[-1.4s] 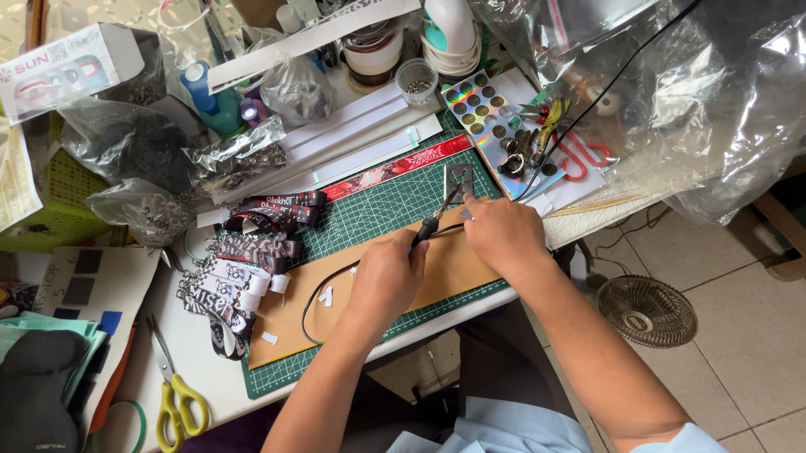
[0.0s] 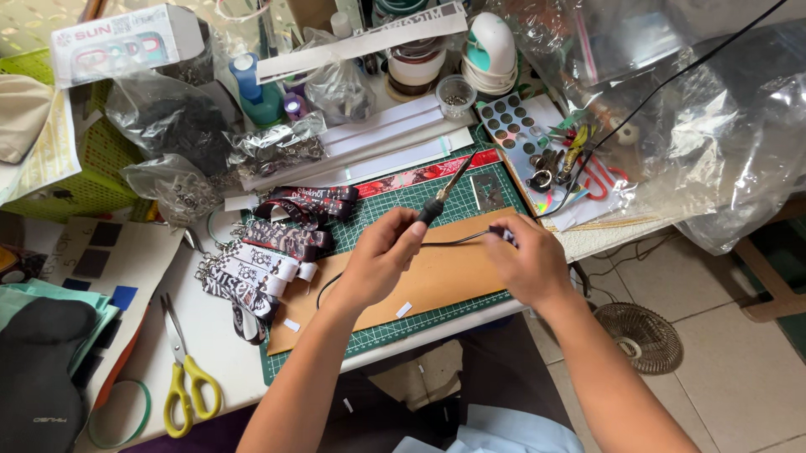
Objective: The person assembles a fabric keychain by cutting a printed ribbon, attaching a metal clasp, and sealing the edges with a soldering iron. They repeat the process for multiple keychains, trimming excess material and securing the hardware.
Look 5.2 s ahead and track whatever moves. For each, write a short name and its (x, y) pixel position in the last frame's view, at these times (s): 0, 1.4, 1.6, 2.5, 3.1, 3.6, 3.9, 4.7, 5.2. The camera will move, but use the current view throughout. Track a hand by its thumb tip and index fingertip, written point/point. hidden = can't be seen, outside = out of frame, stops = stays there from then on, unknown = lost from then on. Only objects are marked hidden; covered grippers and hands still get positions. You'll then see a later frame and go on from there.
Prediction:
blue and black soldering iron: (431, 210) (470, 258) (472, 260) (475, 262) (474, 263) (474, 265) (475, 265) (433, 228) (440, 226)
black and white printed ribbon: (504, 235) (525, 314) (529, 316) (526, 315) (520, 316) (517, 317) (515, 317) (505, 291) (504, 285)
left hand: (421, 227)/(425, 230) (467, 272)/(465, 253) (468, 275)/(468, 257) (470, 278)/(469, 258) (471, 280)/(470, 260) (471, 279)/(469, 262) (471, 280)/(470, 263) (462, 266)/(455, 244) (473, 274)/(450, 240)
right hand: (488, 238)/(494, 229) (536, 268)/(527, 267) (537, 269)/(529, 269) (538, 267)/(532, 270) (541, 259)/(538, 270) (543, 260)/(542, 267) (546, 260)/(541, 263) (511, 258)/(510, 246) (509, 257)/(501, 251)

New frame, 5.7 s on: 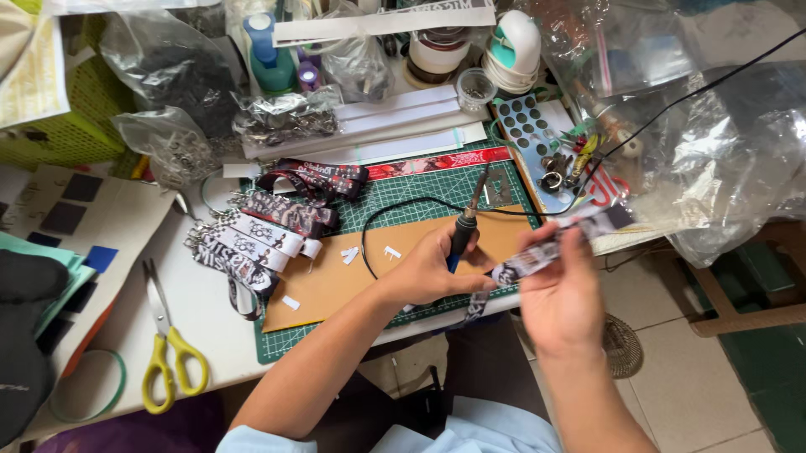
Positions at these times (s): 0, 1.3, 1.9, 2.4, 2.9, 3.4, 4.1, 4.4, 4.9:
blue and black soldering iron: (463, 230) (460, 228) (478, 251) (480, 258) (482, 261) (482, 266) stops
black and white printed ribbon: (526, 260) (491, 306) (528, 335) (523, 328) (524, 322) (521, 328) stops
left hand: (491, 289)/(470, 251) (472, 287)/(470, 245) (466, 260)/(475, 256) (475, 272)/(478, 256) (477, 274)/(479, 257) (477, 281)/(477, 263) (477, 285)/(478, 266) stops
right hand: (579, 239)/(573, 228) (504, 318)/(500, 316) (544, 279)/(536, 273) (541, 275)/(535, 274) (542, 276)/(534, 272) (535, 278)/(528, 276) stops

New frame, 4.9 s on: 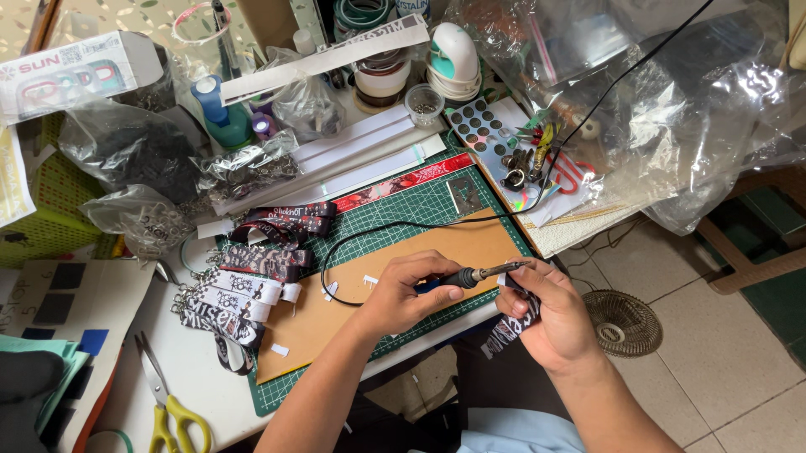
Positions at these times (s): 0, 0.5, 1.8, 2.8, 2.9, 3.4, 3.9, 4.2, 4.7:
blue and black soldering iron: (461, 278) (461, 277) (462, 285) (448, 253) (452, 260) (462, 288) (463, 294) stops
black and white printed ribbon: (511, 327) (511, 326) (509, 326) (497, 325) (506, 331) (518, 350) stops
left hand: (461, 294)/(460, 277) (461, 294)/(460, 274) (460, 300)/(459, 282) (461, 279)/(452, 262) (446, 275)/(451, 268) (459, 304)/(454, 282) (460, 308)/(454, 286) (462, 311)/(453, 288) (464, 314)/(456, 290)
right hand: (520, 269)/(511, 276) (522, 268)/(512, 265) (524, 260)/(515, 264) (496, 293)/(488, 282) (501, 288)/(494, 280) (521, 290)/(512, 293) (520, 291)/(514, 296) (522, 289)/(520, 298) (526, 284)/(520, 293)

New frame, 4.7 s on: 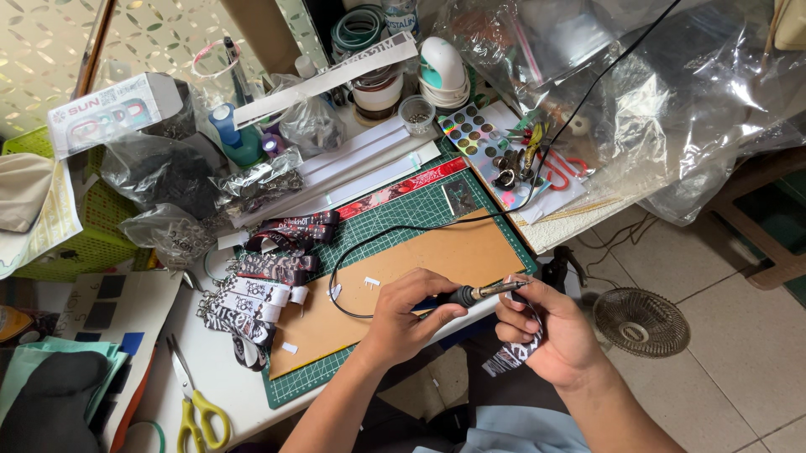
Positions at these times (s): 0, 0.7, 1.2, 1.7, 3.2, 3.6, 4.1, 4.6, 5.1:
blue and black soldering iron: (460, 297) (462, 299) (429, 258) (447, 177) (441, 191) stops
black and white printed ribbon: (519, 351) (520, 350) (511, 331) (537, 355) (478, 349) (501, 329) (464, 337) (394, 322) (431, 333)
left hand: (464, 314)/(456, 291) (467, 315)/(458, 293) (432, 266)/(437, 257) (440, 191)/(449, 169) (432, 199)/(447, 183) (478, 291)/(475, 280) (445, 318)/(437, 284) (279, 322)/(270, 315) (251, 366)/(261, 359)
right hand: (526, 284)/(521, 292) (523, 281)/(522, 290) (526, 269)/(518, 270) (540, 307)/(527, 305) (471, 331)/(466, 335) (504, 318)/(507, 293) (471, 331)/(468, 307) (494, 338)/(493, 323) (530, 281)/(524, 274)

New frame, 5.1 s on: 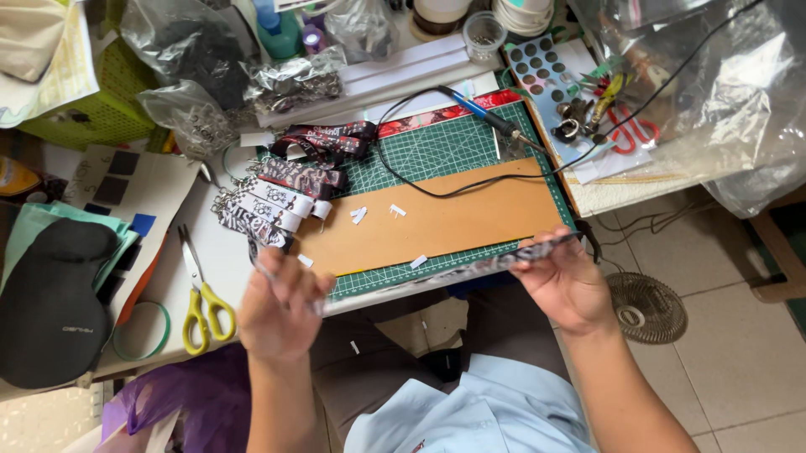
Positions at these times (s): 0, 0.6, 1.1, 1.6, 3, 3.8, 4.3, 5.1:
black and white printed ribbon: (453, 274) (458, 327) (459, 293) (469, 280) (469, 287) (478, 284) (480, 301) (465, 278)
left hand: (265, 271)/(275, 267) (463, 305)/(458, 283) (449, 274)/(449, 263) (450, 275)/(453, 262) (466, 296)/(462, 281) (460, 281)/(452, 257) (443, 277)/(447, 261) (436, 275)/(431, 243)
right hand: (565, 243)/(560, 235) (482, 293)/(471, 283) (474, 281)/(472, 265) (483, 288)/(475, 267) (479, 291)/(479, 280) (484, 271)/(481, 262) (464, 280)/(459, 267) (448, 290)/(446, 260)

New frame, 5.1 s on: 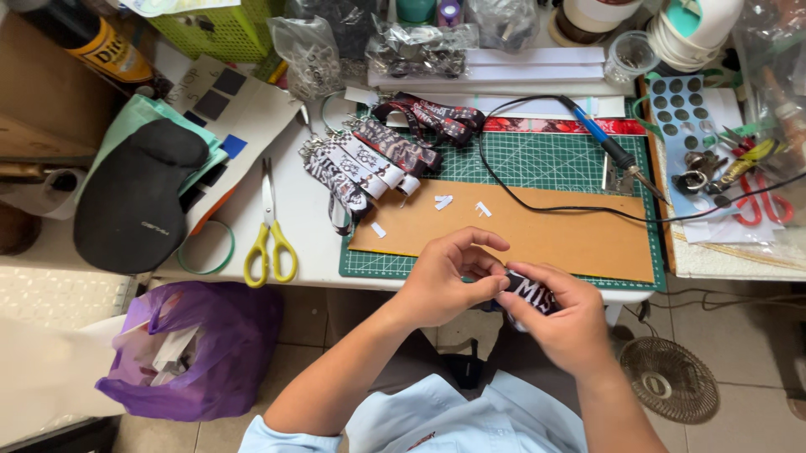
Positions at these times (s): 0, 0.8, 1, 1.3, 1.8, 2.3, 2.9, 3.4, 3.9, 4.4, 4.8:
black and white printed ribbon: (529, 296) (545, 294) (542, 297) (553, 307) (547, 311) (541, 317) (538, 323) (540, 325) (538, 324) (536, 324) (532, 321)
left hand: (502, 283)/(505, 251) (426, 162)/(430, 146) (398, 104)/(410, 96) (379, 116)/(384, 116) (385, 115)/(384, 112) (382, 123)/(377, 122) (379, 130)/(370, 125) (375, 134)/(360, 127) (382, 118)/(384, 120) (388, 129)/(387, 125) (383, 120)/(386, 121)
right hand: (506, 301)/(512, 271) (548, 261)/(544, 253) (547, 266)/(543, 259) (558, 274)/(556, 266) (552, 278)/(551, 271) (545, 287)/(539, 280) (536, 294)/(531, 287) (542, 296)/(536, 286) (541, 294)/(534, 285) (537, 293)/(531, 285) (534, 290)/(528, 282)

